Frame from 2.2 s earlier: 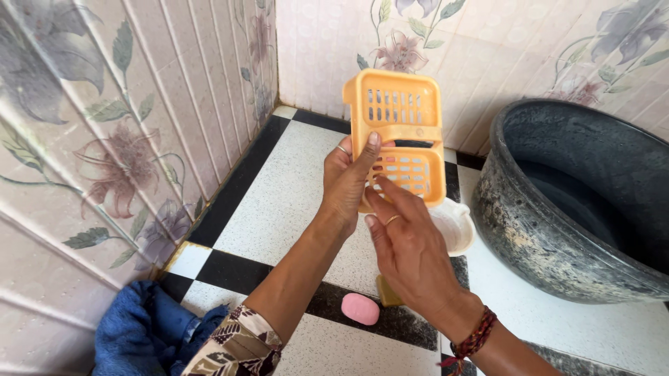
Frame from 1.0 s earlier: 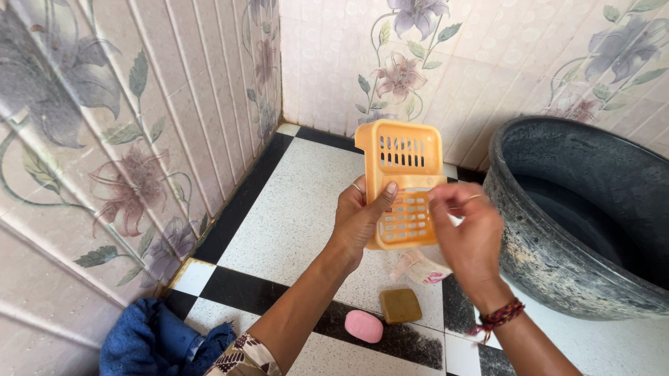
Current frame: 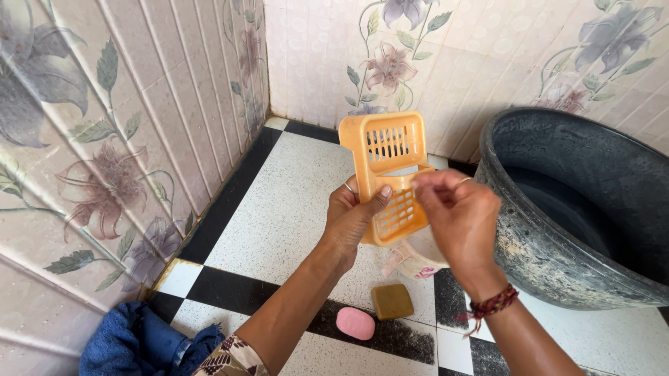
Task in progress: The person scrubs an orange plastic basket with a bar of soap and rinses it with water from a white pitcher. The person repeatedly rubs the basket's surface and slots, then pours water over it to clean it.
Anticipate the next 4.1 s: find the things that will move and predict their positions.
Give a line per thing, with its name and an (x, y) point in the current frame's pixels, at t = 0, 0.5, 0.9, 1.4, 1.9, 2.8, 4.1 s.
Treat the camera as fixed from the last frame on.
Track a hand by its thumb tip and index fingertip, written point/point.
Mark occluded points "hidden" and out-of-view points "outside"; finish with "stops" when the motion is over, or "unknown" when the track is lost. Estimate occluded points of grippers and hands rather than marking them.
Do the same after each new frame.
orange plastic soap basket: (389, 180) (388, 178) (391, 170) (407, 168) (431, 179) (408, 212) (410, 211)
left hand: (391, 189)/(392, 182) (393, 187)/(393, 180) (394, 196)/(395, 183) (403, 203)/(407, 187) (414, 229)/(381, 172) (379, 186)/(351, 192) (368, 180)/(370, 161)
right hand: (422, 181)/(420, 178) (428, 175)/(431, 173) (441, 173)/(437, 170) (456, 168)/(441, 174) (477, 160)/(466, 171) (414, 183)/(398, 193) (426, 175)/(415, 176)

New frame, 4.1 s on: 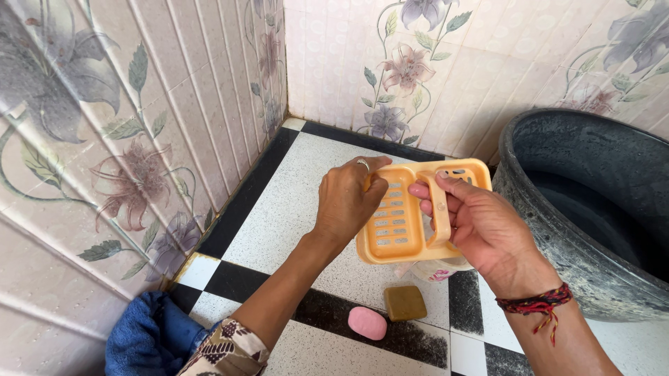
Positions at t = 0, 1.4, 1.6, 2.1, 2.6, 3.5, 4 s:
orange plastic soap basket: (423, 210) (390, 193) (367, 199) (362, 224) (371, 209) (383, 177) (365, 149)
left hand: (382, 178)/(384, 160) (358, 185)/(356, 191) (342, 198)/(341, 195) (348, 207)/(342, 213) (369, 211)/(360, 199) (376, 169)/(362, 169) (348, 143)/(332, 149)
right hand: (440, 175)/(430, 176) (433, 169)/(427, 170) (452, 203)/(446, 202) (437, 188)/(431, 190) (453, 220)/(447, 219) (396, 186)/(391, 185) (365, 201)/(369, 171)

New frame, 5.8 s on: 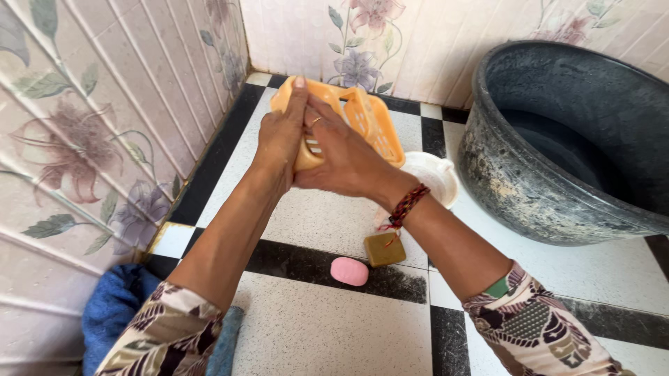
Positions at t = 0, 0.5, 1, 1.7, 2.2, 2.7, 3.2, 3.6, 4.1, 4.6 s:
orange plastic soap basket: (343, 121) (348, 114) (346, 121) (322, 124) (323, 119) (314, 99) (325, 75) (341, 98) (344, 157) (355, 173)
left hand: (298, 83)/(316, 115) (304, 69)/(324, 113) (305, 78)/(325, 130) (322, 87)/(306, 125) (316, 80)/(311, 119) (299, 63)/(295, 109) (296, 48)/(304, 100) (318, 78)/(335, 98) (347, 81)/(352, 99) (349, 82)/(354, 102)
right hand: (288, 184)/(286, 99) (293, 187)/(302, 101) (295, 196)/(310, 99) (341, 188)/(329, 103) (342, 199)/(327, 125) (325, 195)/(320, 136) (319, 156)/(317, 133) (327, 137)/(337, 127) (359, 99)/(353, 106) (362, 90)/(358, 109)

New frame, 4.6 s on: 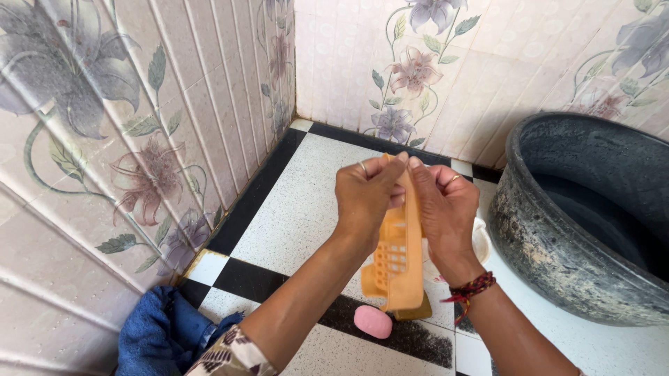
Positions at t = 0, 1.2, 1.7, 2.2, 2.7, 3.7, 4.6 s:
orange plastic soap basket: (399, 238) (396, 209) (403, 190) (446, 160) (408, 166) (422, 174) (389, 159)
left hand: (404, 157)/(406, 174) (393, 171)/(397, 160) (399, 164)/(401, 150) (446, 138)/(442, 124) (359, 120)/(375, 134) (372, 127)/(379, 126) (412, 172)/(393, 154)
right hand: (413, 164)/(407, 179) (401, 180)/(405, 161) (412, 185)/(408, 179) (468, 148)/(455, 145) (436, 181)/(442, 170) (415, 177)/(410, 161) (392, 181)/(388, 179)

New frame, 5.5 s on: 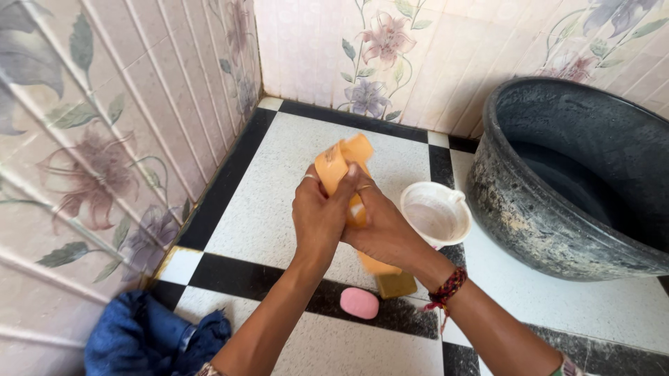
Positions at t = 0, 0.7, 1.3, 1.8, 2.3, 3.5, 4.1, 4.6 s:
orange plastic soap basket: (355, 198) (353, 219) (357, 207) (363, 200) (368, 180) (388, 126) (398, 108) (361, 133)
left hand: (353, 170)/(346, 171) (349, 186)/(347, 187) (363, 185)/(358, 176) (367, 181)/(365, 172) (369, 155)/(364, 149) (401, 163)/(399, 159) (395, 130)/(380, 130) (399, 144)/(389, 152)
right hand: (327, 227)/(344, 169) (448, 220)/(439, 216) (431, 192)/(425, 192) (397, 134)/(384, 134) (423, 156)/(404, 160) (408, 138)/(389, 142) (401, 148)/(391, 142) (366, 189)/(365, 164)

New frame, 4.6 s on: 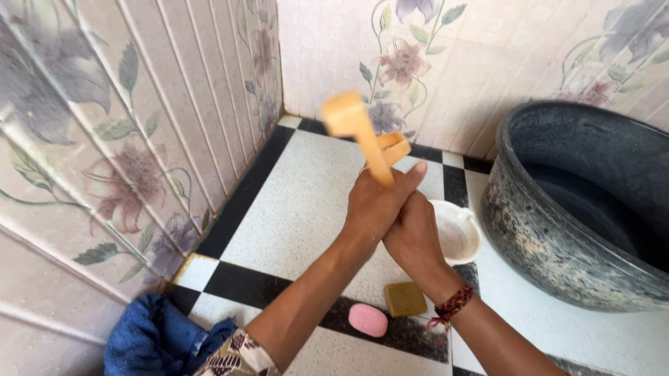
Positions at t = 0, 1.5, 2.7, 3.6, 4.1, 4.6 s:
orange plastic soap basket: (374, 151) (351, 162) (354, 164) (354, 200) (358, 217) (370, 220)
left hand: (410, 162)/(401, 169) (362, 170)/(362, 172) (362, 167)/(364, 170) (364, 203)/(357, 199) (368, 204)/(361, 211) (376, 211)/(367, 211)
right hand: (379, 205)/(378, 181) (343, 261)/(357, 197) (384, 242)/(373, 200) (432, 198)/(427, 200) (445, 216)/(438, 213) (443, 204)/(437, 204)

